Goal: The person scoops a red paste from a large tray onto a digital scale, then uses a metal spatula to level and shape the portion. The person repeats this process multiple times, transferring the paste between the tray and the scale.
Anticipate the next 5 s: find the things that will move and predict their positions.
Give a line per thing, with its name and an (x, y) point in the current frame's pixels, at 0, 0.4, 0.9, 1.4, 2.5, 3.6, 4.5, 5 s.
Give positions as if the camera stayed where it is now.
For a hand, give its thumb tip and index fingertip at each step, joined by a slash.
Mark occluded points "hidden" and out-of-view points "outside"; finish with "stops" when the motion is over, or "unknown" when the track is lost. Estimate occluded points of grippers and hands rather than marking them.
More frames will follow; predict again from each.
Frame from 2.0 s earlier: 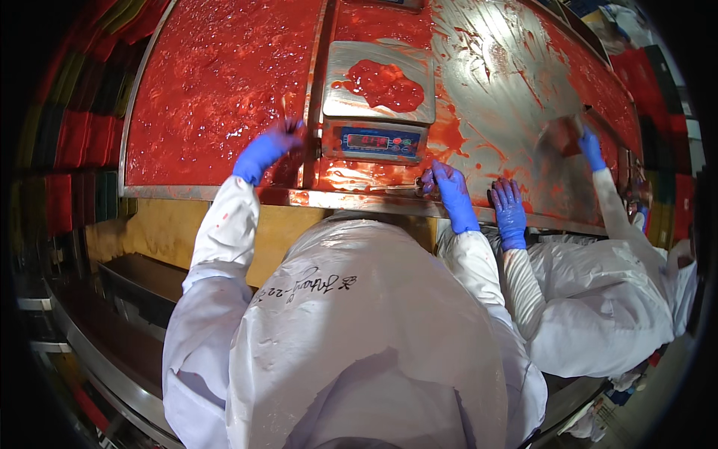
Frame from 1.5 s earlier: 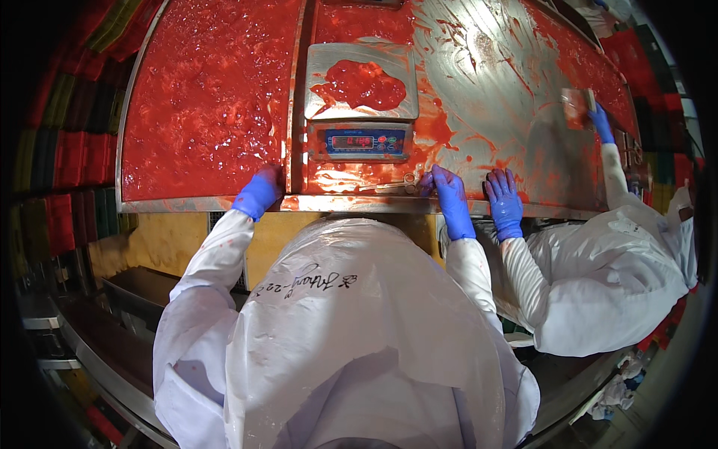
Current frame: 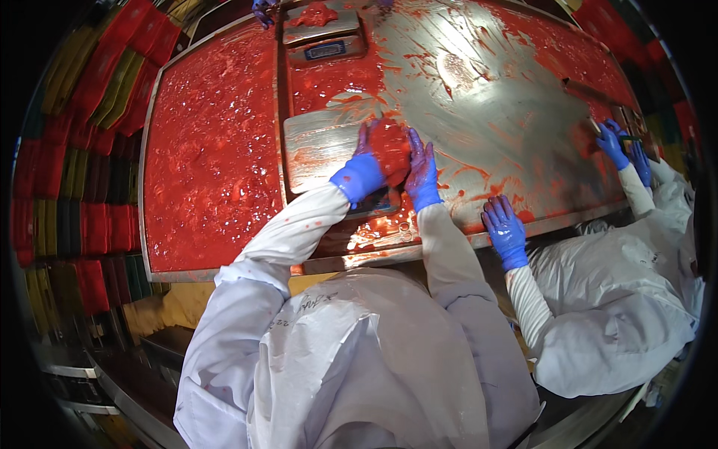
metal scissors: hidden hidden hidden (394, 235) (459, 199) (366, 155) (338, 187) (323, 172)
portion of chunky red paste: (389, 147) (461, 149) (457, 146) (457, 146) hidden hidden hidden hidden
portion of chunky red paste: hidden hidden hidden (255, 203) (334, 144) (334, 144) (331, 151) (318, 146)
left hand: (400, 169)/(401, 152) (386, 151)/(383, 132) (237, 197)/(227, 187) (248, 202)/(243, 200) (271, 158)/(265, 142) (301, 142)/(299, 119) (308, 151)/(306, 155) (305, 154)/(304, 157)
right hand: (430, 141)/(410, 129) (482, 116)/(468, 112) (420, 224)/(422, 211) (407, 232)/(408, 224) (442, 207)/(434, 207) (374, 153)/(363, 177) (334, 194)/(346, 211) (321, 176)/(332, 196)

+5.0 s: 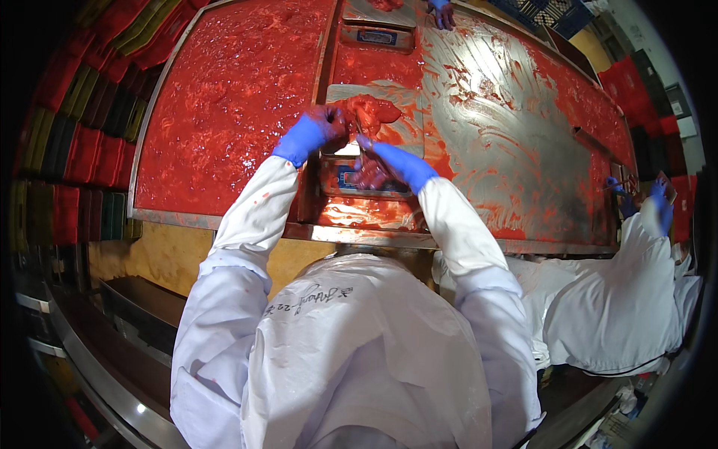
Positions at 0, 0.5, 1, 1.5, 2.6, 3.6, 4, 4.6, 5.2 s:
metal scissors: (361, 140) (350, 150) (361, 121) (454, 146) (434, 202) (392, 113) (456, 141) (495, 142) (463, 167)
portion of chunky red paste: (368, 114) (366, 119) (370, 120) (370, 120) (370, 120) (374, 130) (423, 142) (471, 168) (475, 166)
left hand: (343, 122)/(339, 125) (336, 124)/(333, 125) (311, 103)/(309, 103) (291, 101)/(294, 86) (284, 178)/(283, 180) (339, 132)/(333, 93) (427, 164)/(441, 140) (423, 149)/(421, 124) (303, 105)/(301, 101)
right hand: (360, 143)/(362, 166) (359, 142)/(355, 170) (363, 126)/(360, 144) (462, 157)/(439, 173) (438, 205)/(438, 220) (417, 111)/(403, 110) (463, 139)/(441, 126) (488, 143)/(478, 146) (440, 180)/(436, 172)

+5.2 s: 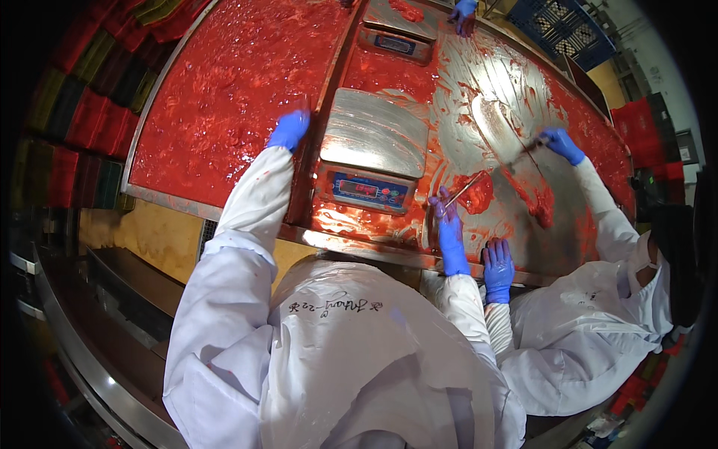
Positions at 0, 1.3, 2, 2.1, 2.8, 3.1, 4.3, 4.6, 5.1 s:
metal scissors: (461, 191) (459, 170) (453, 221) (433, 201) (446, 205) (460, 181) (467, 189) (471, 189) (469, 195)
portion of chunky red paste: hidden hidden hidden hidden hidden hidden (280, 155) (318, 86) (378, 133)
left hand: (310, 104)/(309, 99) (202, 133)/(194, 119) (273, 163)/(275, 158) (276, 139)/(275, 126) (268, 159)/(265, 150) (294, 99)/(289, 84) (283, 159)/(283, 147) (327, 97)/(336, 79) (331, 99)/(334, 90)
right hand: (436, 200)/(434, 191) (428, 165)/(417, 155) (425, 202)/(443, 198) (405, 198)/(430, 193) (413, 205)/(424, 199) (424, 183)/(426, 174) (426, 186)/(424, 180) (433, 188)/(431, 180) (430, 194)/(429, 185)

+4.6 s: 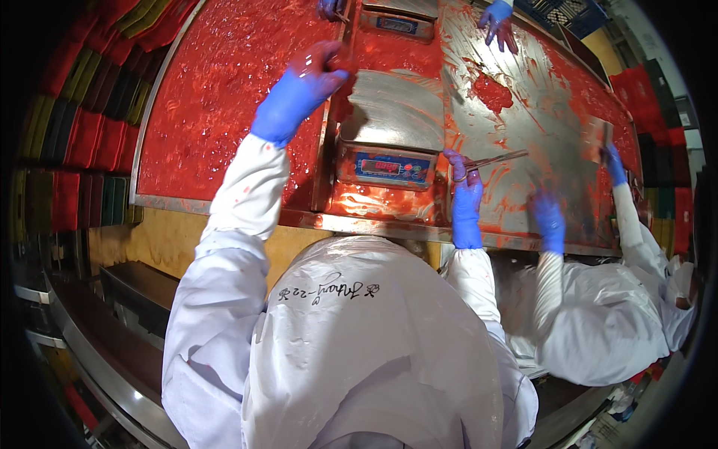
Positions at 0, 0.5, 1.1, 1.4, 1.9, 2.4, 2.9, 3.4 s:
metal scissors: (492, 159) (490, 165) (472, 109) (480, 150) (479, 137) (483, 159) (480, 148) (493, 147)
portion of chunky red paste: (334, 67) (398, 110) stops
left hand: (345, 78)/(350, 60) (343, 81)/(344, 73) (308, 104)/(303, 86) (294, 178)/(293, 168) (395, 103)/(400, 95) (321, 159)/(317, 150) (364, 100)/(366, 90) (335, 73)/(349, 77)
right hand: (455, 160)/(452, 154) (452, 167)/(450, 159) (457, 118)/(436, 114) (465, 161)/(445, 156) (464, 151)/(441, 147) (466, 167)/(445, 166) (462, 161)/(440, 159) (477, 159)/(454, 157)

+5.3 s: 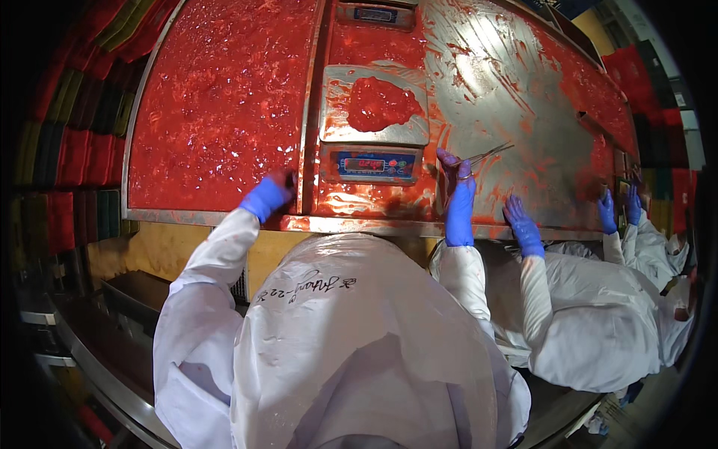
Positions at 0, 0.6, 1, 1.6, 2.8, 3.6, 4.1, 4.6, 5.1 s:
metal scissors: (482, 155) (470, 107) (390, 96) (492, 123) (425, 93) (449, 135) (458, 154) (412, 109) (432, 159)
portion of chunky red paste: (381, 104) (381, 104) (381, 115) (465, 137) hidden hidden (567, 178) stops
left hand: (294, 170)/(294, 163) (329, 77)/(328, 72) (344, 117)/(335, 72) (444, 144)/(443, 133) (277, 156)/(267, 144) (275, 111)/(264, 95) (233, 166)/(223, 149) (325, 90)/(339, 93) (307, 163)/(316, 139)
right hand: (465, 161)/(442, 153) (456, 115)/(429, 109) (417, 97)/(401, 98) (483, 124)/(463, 115) (396, 127)/(386, 128) (323, 180)/(324, 177) (444, 155)/(443, 158) (417, 111)/(368, 98) (402, 163)/(424, 148)

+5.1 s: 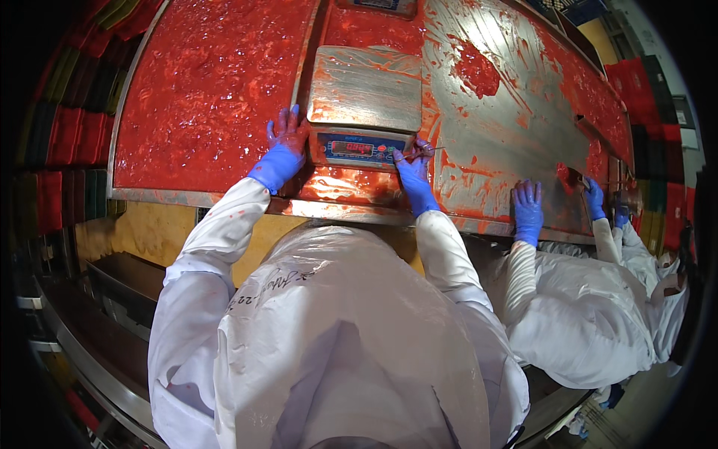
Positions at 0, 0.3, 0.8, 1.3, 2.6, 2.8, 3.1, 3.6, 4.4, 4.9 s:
metal scissors: (424, 149) (413, 148) (418, 135) (461, 130) (339, 146) (344, 159) (361, 150) (368, 131) (447, 60) (356, 35)
left hand: (295, 146)/(306, 122) (301, 148)/(313, 124) (295, 153)/(310, 133) (335, 148)/(342, 134) (238, 155)/(245, 147) (239, 153)/(246, 146) (237, 149)/(246, 142) (261, 124)/(270, 119) (316, 156)/(312, 127) (252, 158)/(254, 145)
right hand: (393, 151)/(417, 138) (390, 151)/(418, 140) (391, 146)/(419, 137) (448, 129)/(419, 106) (334, 166)/(343, 164) (338, 173)/(348, 173) (356, 172)/(366, 171) (364, 157)/(367, 159) (441, 61)/(419, 65) (338, 35)/(326, 36)

